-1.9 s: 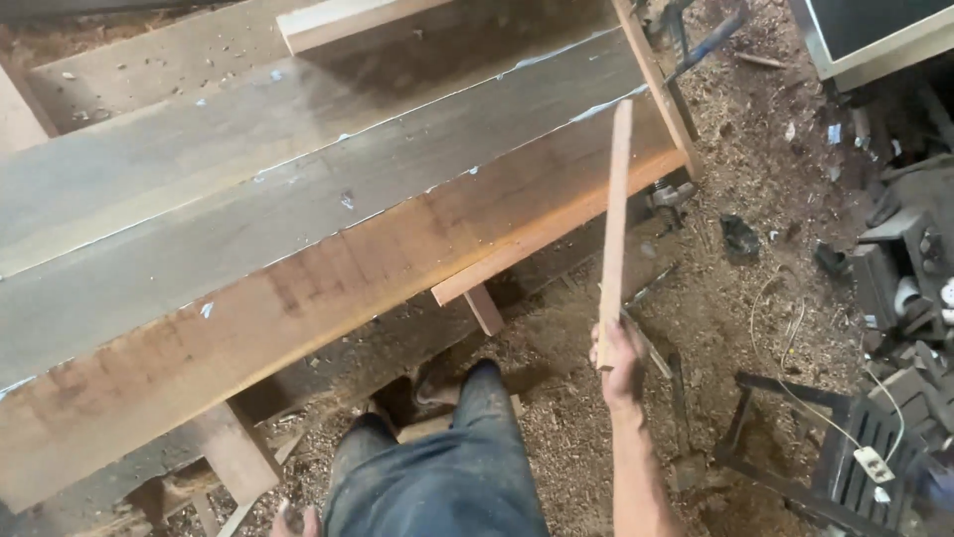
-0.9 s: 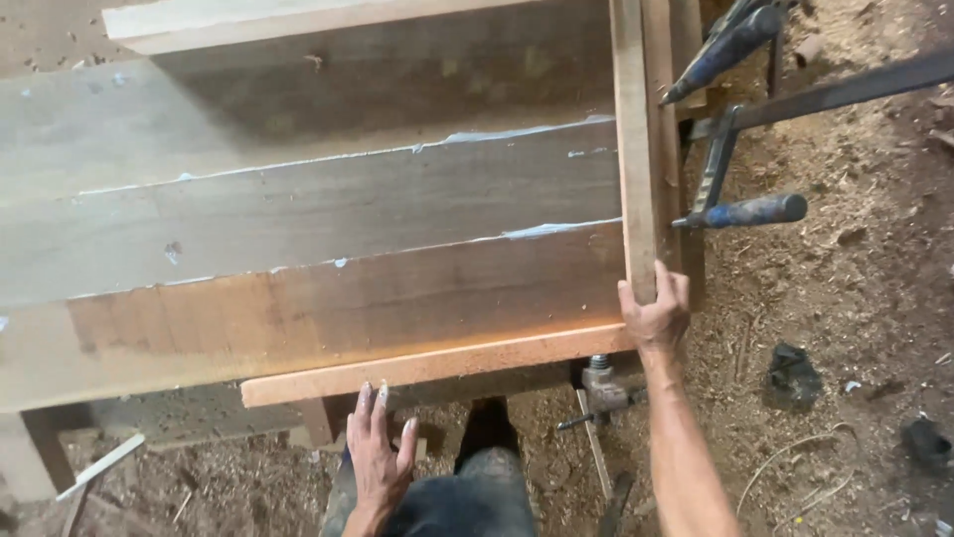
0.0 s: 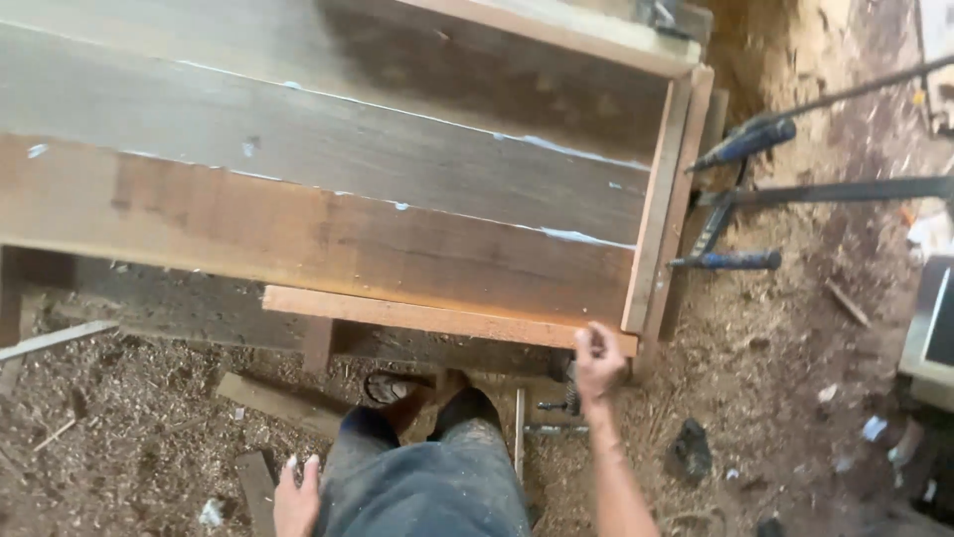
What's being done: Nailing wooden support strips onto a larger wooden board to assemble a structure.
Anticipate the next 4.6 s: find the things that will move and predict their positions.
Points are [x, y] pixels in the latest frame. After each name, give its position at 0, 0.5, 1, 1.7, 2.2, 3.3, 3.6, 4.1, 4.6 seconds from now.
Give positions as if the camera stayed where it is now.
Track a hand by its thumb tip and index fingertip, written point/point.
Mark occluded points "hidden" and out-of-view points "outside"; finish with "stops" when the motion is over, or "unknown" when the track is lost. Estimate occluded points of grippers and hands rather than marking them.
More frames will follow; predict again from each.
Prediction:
left hand: [315, 458]/[293, 458] outside outside outside outside outside outside outside outside
right hand: [584, 332]/[591, 326] [268, 425]/[270, 415] [4, 373]/[21, 365] outside outside outside outside outside outside

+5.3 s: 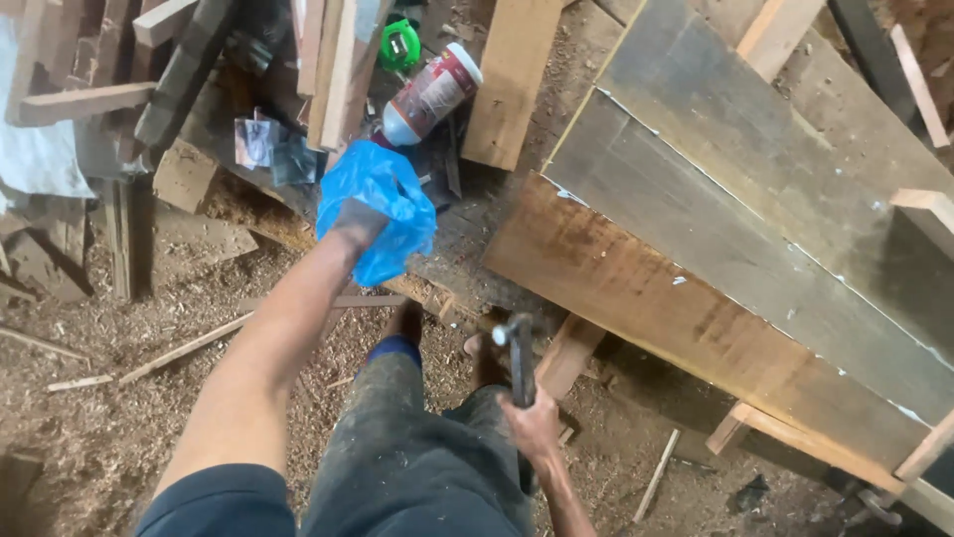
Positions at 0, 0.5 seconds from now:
claw hammer: [522, 380] [544, 467]
blue plastic bag: [380, 209] [359, 218]
right hand: [498, 397]/[505, 391] [524, 474]/[525, 491]

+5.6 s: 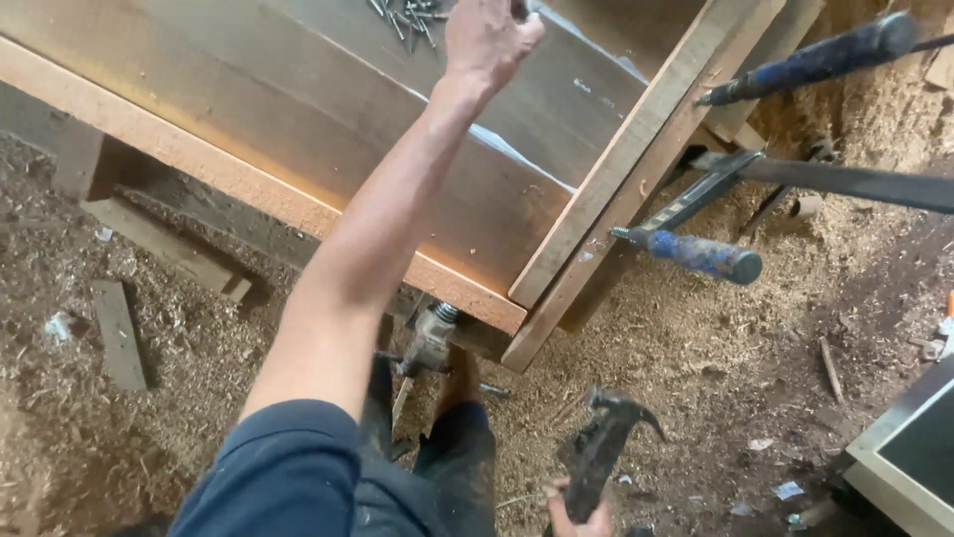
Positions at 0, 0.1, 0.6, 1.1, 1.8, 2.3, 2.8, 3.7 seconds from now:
tan wooden strip: [619, 157] [619, 157] [629, 133] [620, 156] [579, 134] [608, 137] [622, 128] [645, 123]
claw hammer: [599, 455] [600, 442] [582, 423] [582, 430] [582, 439] [581, 437] [576, 436] [572, 426]
left hand: [528, 23]/[520, 27] [534, 93]/[524, 100] [537, 288]/[542, 277] [526, 274]/[536, 256] [505, 234]/[490, 212] [550, 273]/[532, 236] [556, 278]/[538, 238] [564, 279]/[544, 238]
right hand: [550, 489]/[558, 485] [561, 474]/[573, 476] [565, 459]/[583, 439] [562, 474]/[576, 450] [561, 483]/[582, 462] [561, 483]/[578, 462] [558, 477]/[581, 459] [554, 469]/[579, 451]

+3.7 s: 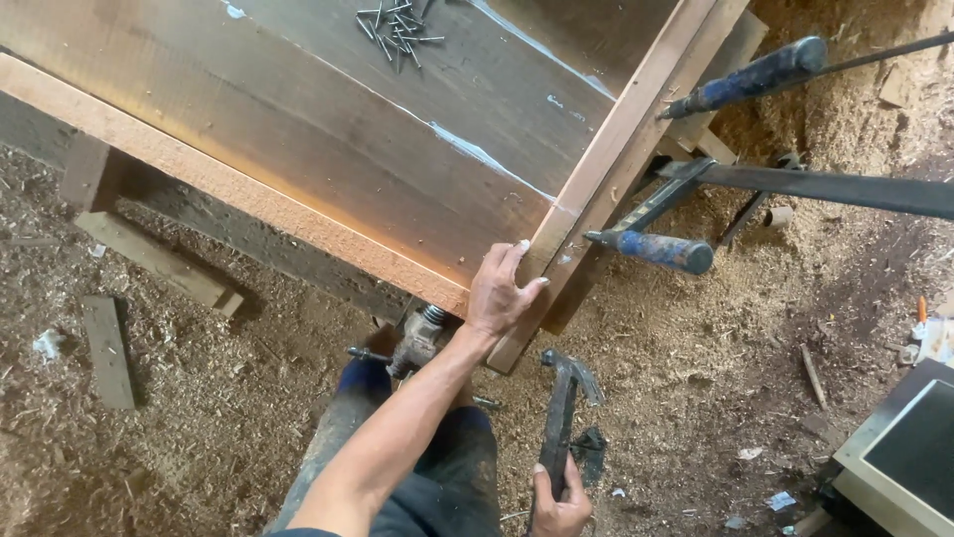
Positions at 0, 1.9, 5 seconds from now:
tan wooden strip: [614, 137] outside outside
claw hammer: [558, 425] [47, 252] hidden
left hand: [544, 281]/[525, 243] outside outside
right hand: [541, 467]/[565, 450] [53, 332]/[70, 339] unknown

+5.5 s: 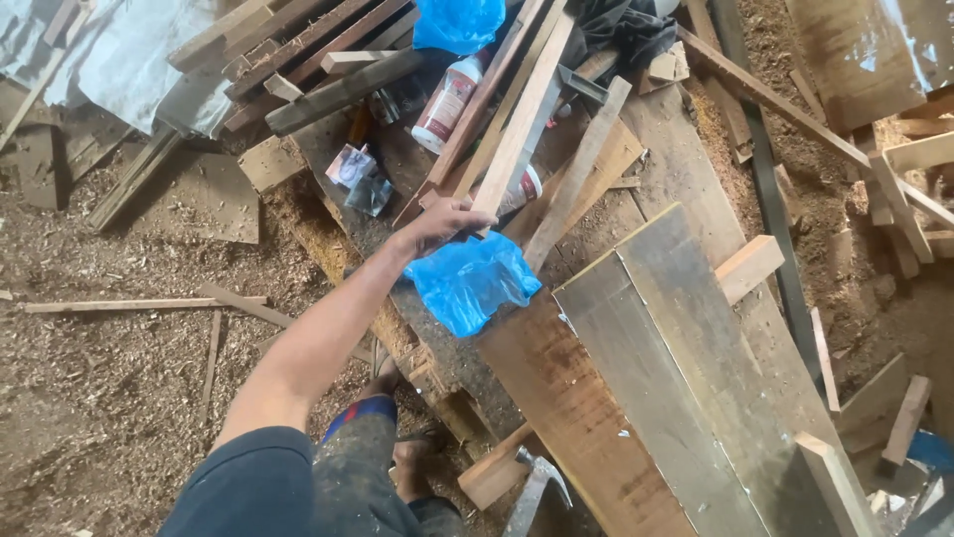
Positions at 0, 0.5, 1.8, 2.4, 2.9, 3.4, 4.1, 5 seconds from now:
pale wooden strip: [522, 122] outside outside outside outside outside outside outside
left hand: [496, 218]/[480, 222] outside outside outside outside outside outside outside

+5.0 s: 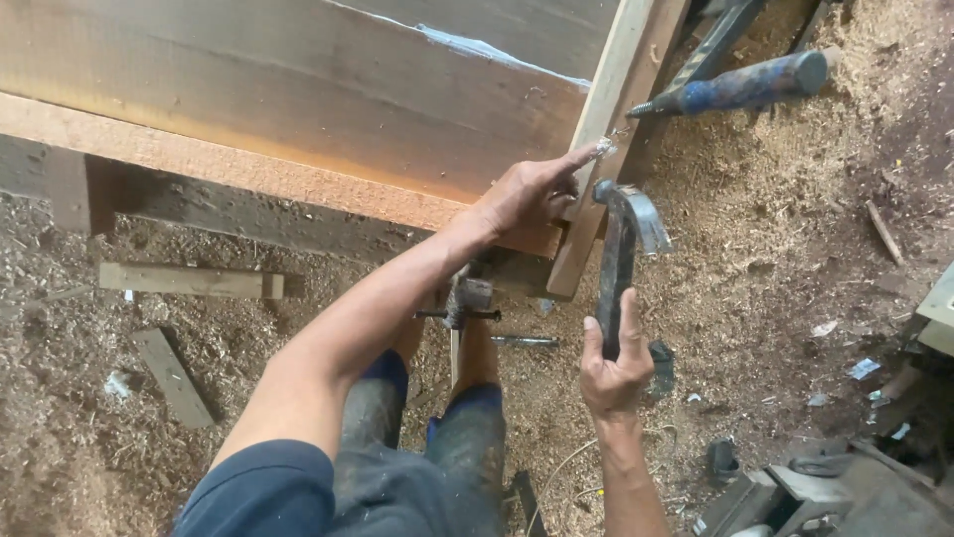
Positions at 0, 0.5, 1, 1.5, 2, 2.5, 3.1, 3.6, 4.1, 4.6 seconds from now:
pale wooden strip: [608, 87] [603, 84] [604, 90] [610, 70] [599, 70] [603, 73] outside stops
claw hammer: [616, 272] [627, 271] [659, 318] [648, 253] [618, 274] [686, 315] [626, 264] [638, 246] [677, 198] [827, 235]
left hand: [567, 201]/[600, 146] [559, 209]/[590, 148] [641, 66]/[656, 11] [604, 71]/[651, 10] [621, 56]/outside [638, 51]/outside [441, 9]/outside outside [606, 110]/[602, 38] [568, 129]/[541, 49]
right hand: [596, 324]/[629, 292] [607, 315]/[629, 287] [615, 323]/[617, 337] [616, 288]/[619, 304] [591, 299]/[599, 301] [639, 307]/[656, 297] [619, 309]/[630, 298] [614, 305]/[664, 264] [636, 281]/[692, 239] [752, 265]/[881, 256]

